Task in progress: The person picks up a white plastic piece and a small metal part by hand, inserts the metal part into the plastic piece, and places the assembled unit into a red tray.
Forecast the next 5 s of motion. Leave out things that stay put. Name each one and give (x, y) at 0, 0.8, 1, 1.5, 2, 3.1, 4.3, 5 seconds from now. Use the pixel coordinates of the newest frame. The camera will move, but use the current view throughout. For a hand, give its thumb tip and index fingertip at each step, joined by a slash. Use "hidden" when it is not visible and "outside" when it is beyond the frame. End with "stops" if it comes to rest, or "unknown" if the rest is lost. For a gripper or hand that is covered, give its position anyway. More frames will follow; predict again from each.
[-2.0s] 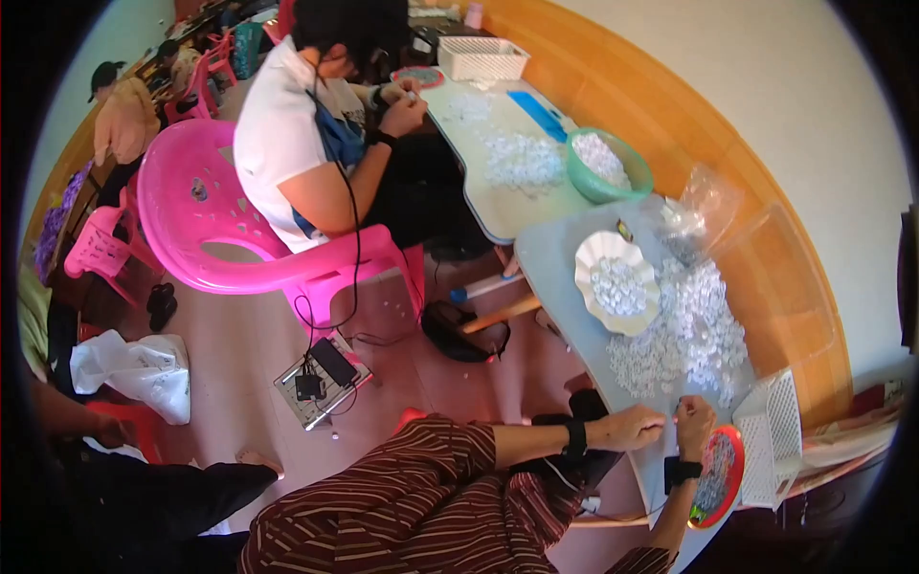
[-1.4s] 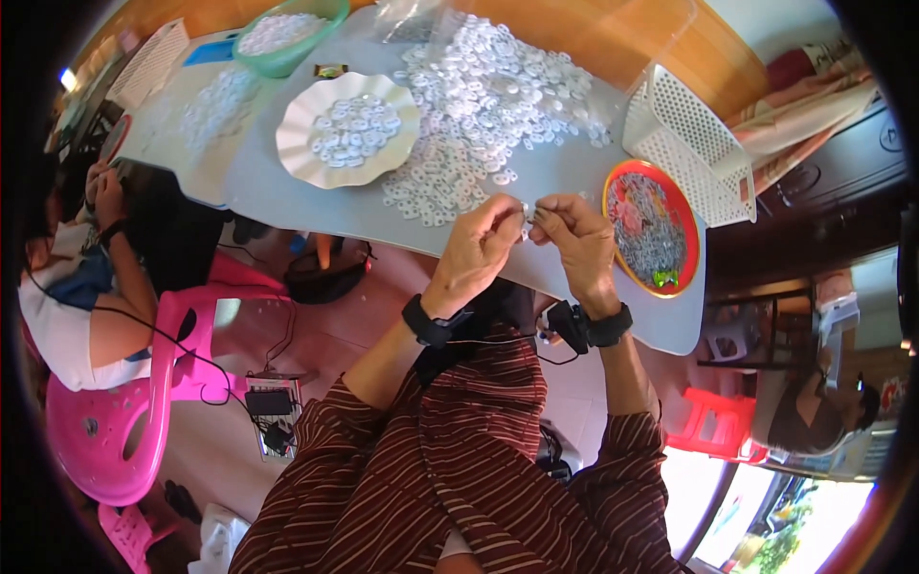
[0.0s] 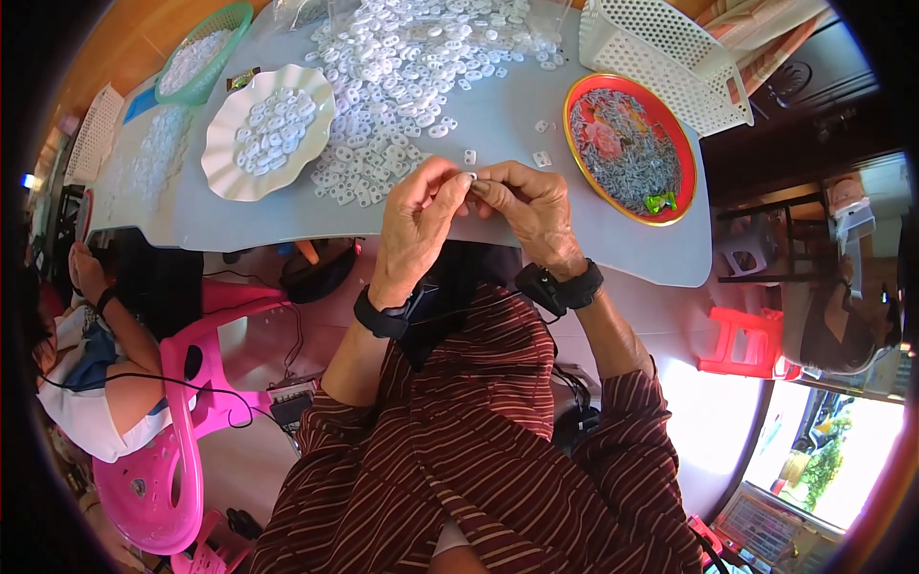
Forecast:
white plastic piece: (471, 177) (471, 177) (475, 180) (475, 181) (470, 187) (454, 197) (460, 211) (462, 212)
left hand: (468, 178)/(465, 188) (469, 180)/(465, 178) (466, 177)/(469, 186) (462, 177)/(476, 185) (474, 193)/(471, 193) (452, 198)/(458, 203) (458, 217)/(460, 214) (460, 217)/(461, 212)
right hand: (478, 185)/(469, 181) (479, 183)/(474, 183) (482, 182)/(477, 182) (485, 182)/(477, 175) (481, 189)/(477, 188) (465, 131)/(468, 128) (470, 116)/(464, 108) (468, 107)/(464, 99)

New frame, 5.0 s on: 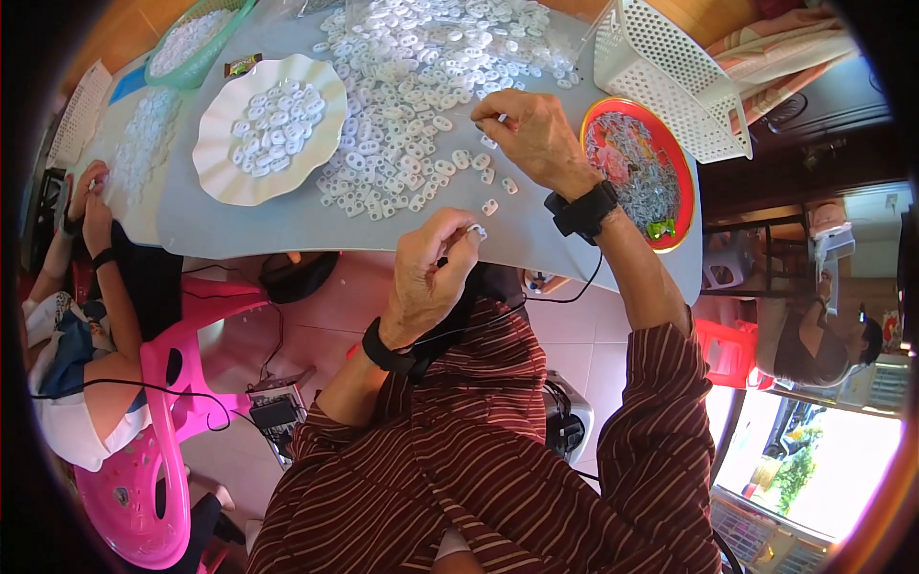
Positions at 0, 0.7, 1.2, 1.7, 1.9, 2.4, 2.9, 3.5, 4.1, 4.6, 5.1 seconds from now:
white plastic piece: (478, 231) (479, 231) (471, 229) (470, 230) (471, 229) (471, 231) (471, 231) (483, 219) (495, 214) stops
left hand: (476, 237)/(476, 231) (475, 235)/(476, 234) (469, 232)/(471, 231) (464, 233)/(468, 231) (466, 234)/(468, 231) (468, 234)/(469, 232) (469, 234)/(469, 232) (481, 221)/(480, 223) (492, 217)/(489, 219) (496, 216)/(490, 219) (499, 221)/(491, 219)
right hand: (486, 120)/(482, 111) (499, 127)/(498, 123) (609, 137)/(608, 135) (606, 156)/(604, 153) (607, 153)/(610, 157) (607, 149)/(611, 152) (603, 153)/(612, 152) (509, 210)/(503, 203) (511, 210)/(514, 191) (508, 210)/(511, 194) (505, 214)/(505, 216)

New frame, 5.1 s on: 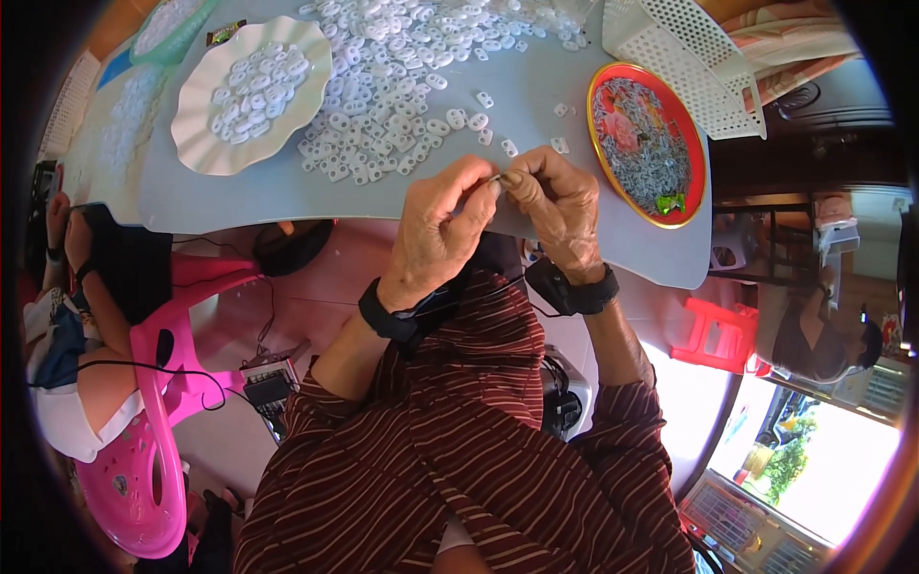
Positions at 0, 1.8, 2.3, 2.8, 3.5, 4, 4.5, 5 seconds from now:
white plastic piece: (497, 179) (530, 159) (522, 167) (517, 168) (529, 165) (531, 176) (520, 175) (512, 177)
white oval plastic cover: (478, 122) (478, 122) (478, 122) (492, 138) (513, 163) (513, 170) (505, 153) (512, 157)
left hand: (497, 186)/(489, 184) (464, 158)/(474, 130) (453, 150)/(461, 118) (470, 146)/(488, 113) (499, 172)/(511, 152) (516, 170)/(507, 181) (495, 150)/(497, 161) (509, 155)/(495, 166)
right hand: (504, 179)/(504, 181) (535, 163)/(525, 152) (527, 171)/(517, 161) (524, 173)/(513, 163) (534, 168)/(524, 161) (538, 181)/(528, 174) (519, 181)/(520, 159) (510, 185)/(519, 149)

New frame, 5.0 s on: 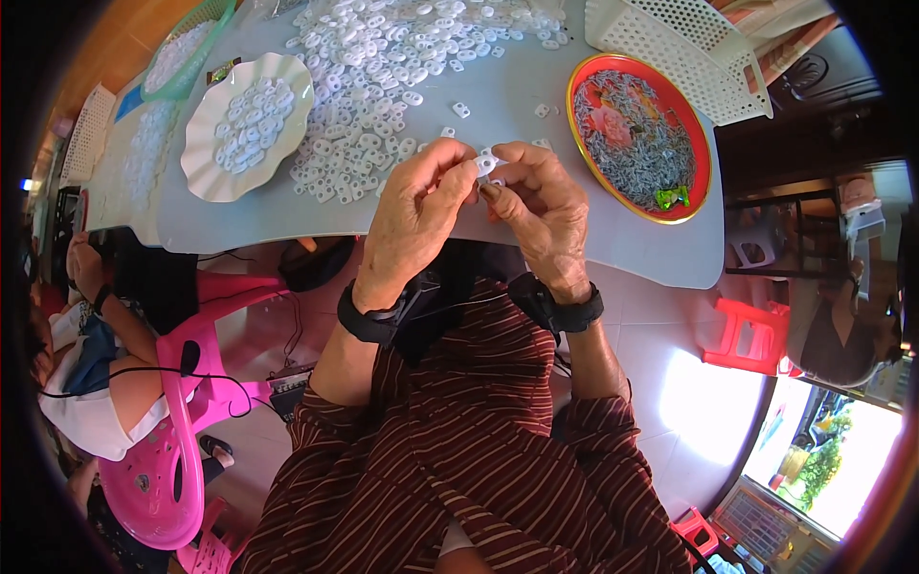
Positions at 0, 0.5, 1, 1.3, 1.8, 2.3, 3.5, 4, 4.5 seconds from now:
white oval plastic cover: (485, 164) (491, 172) (490, 173) (488, 178) (485, 186) (487, 188) hidden hidden hidden
white plastic piece: (447, 133) (447, 133) (447, 133) (447, 133) (447, 133) (447, 133) (447, 133) (455, 150) (464, 168)
left hand: (476, 162)/(471, 174) (478, 171)/(472, 173) (478, 170)/(472, 176) (475, 173)/(471, 174) (471, 178)/(465, 186) (473, 182)/(465, 194) (459, 206)/(466, 201) (456, 197)/(465, 197) (454, 181)/(456, 179)
right hand: (490, 192)/(496, 154) (491, 192)/(496, 157) (488, 191)/(492, 163) (476, 205)/(485, 163) (472, 204)/(487, 177) (482, 196)/(490, 183) (529, 68)/(520, 60) (466, 132)/(467, 124) (478, 148)/(466, 139)

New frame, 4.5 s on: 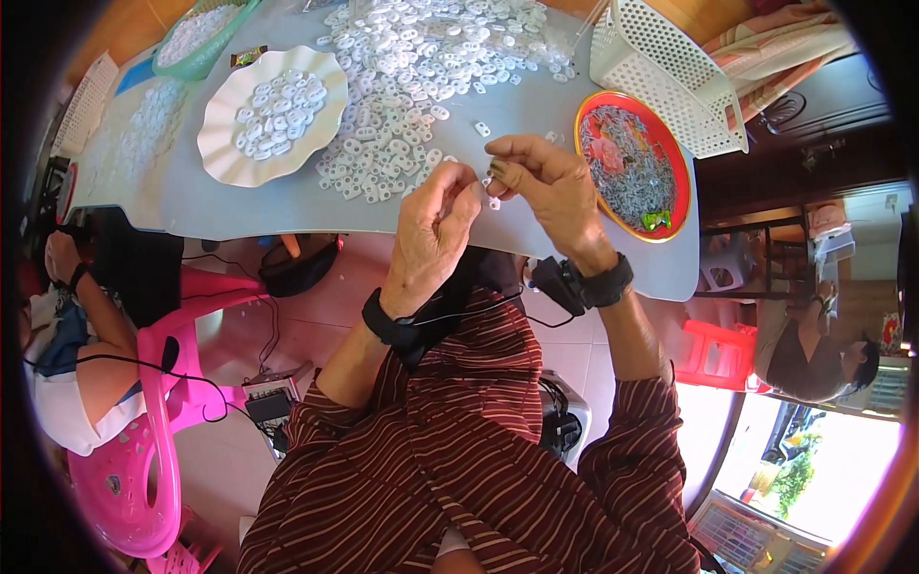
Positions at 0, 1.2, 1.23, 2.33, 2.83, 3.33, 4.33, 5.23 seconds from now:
white plastic piece: (484, 182) (495, 198) (495, 198) (496, 200) (497, 199) (508, 204) (500, 193) (502, 199)
left hand: (477, 192)/(477, 191) (494, 198)/(492, 195) (493, 198)/(492, 195) (496, 207)/(493, 205) (490, 200)/(495, 199) (497, 203)/(499, 199) (500, 197)/(495, 191) (499, 200)/(499, 199)
right hand: (499, 165)/(487, 156) (610, 148)/(608, 141) (608, 145)/(606, 138) (602, 140)/(607, 137) (601, 143)/(605, 144) (526, 200)/(530, 193) (513, 192)/(511, 190) (515, 198)/(515, 197)

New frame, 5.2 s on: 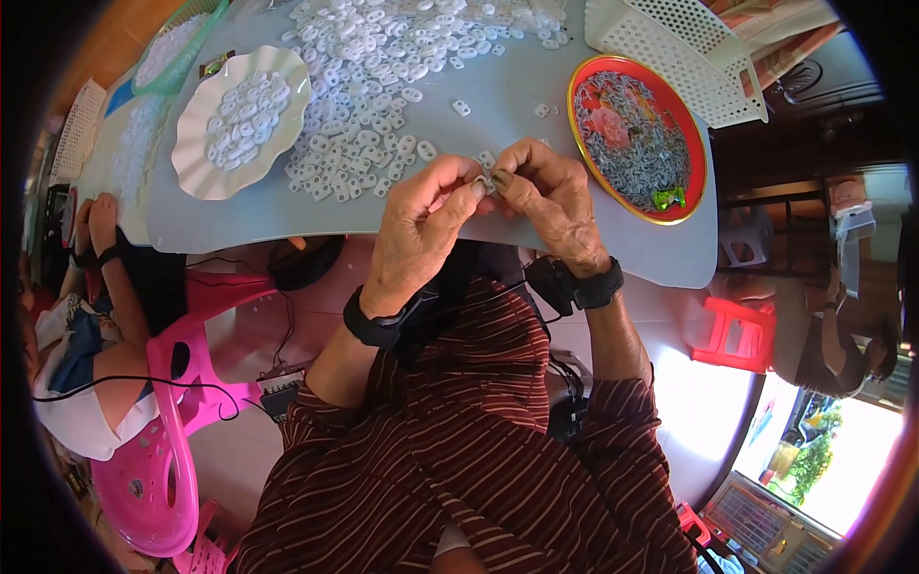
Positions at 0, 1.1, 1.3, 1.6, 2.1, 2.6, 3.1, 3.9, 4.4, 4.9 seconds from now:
white plastic piece: (485, 184) (488, 187) (487, 191) (484, 189) (489, 188) (496, 177) (497, 178) (500, 181) (498, 183) (505, 186)
left hand: (479, 186)/(482, 184) (482, 193)/(476, 186) (481, 198)/(476, 191) (477, 199)/(475, 193) (482, 197)/(476, 191) (467, 184)/(467, 168) (423, 163)/(427, 131) (422, 175)/(424, 145) (434, 174)/(432, 157) (450, 177)/(450, 160)

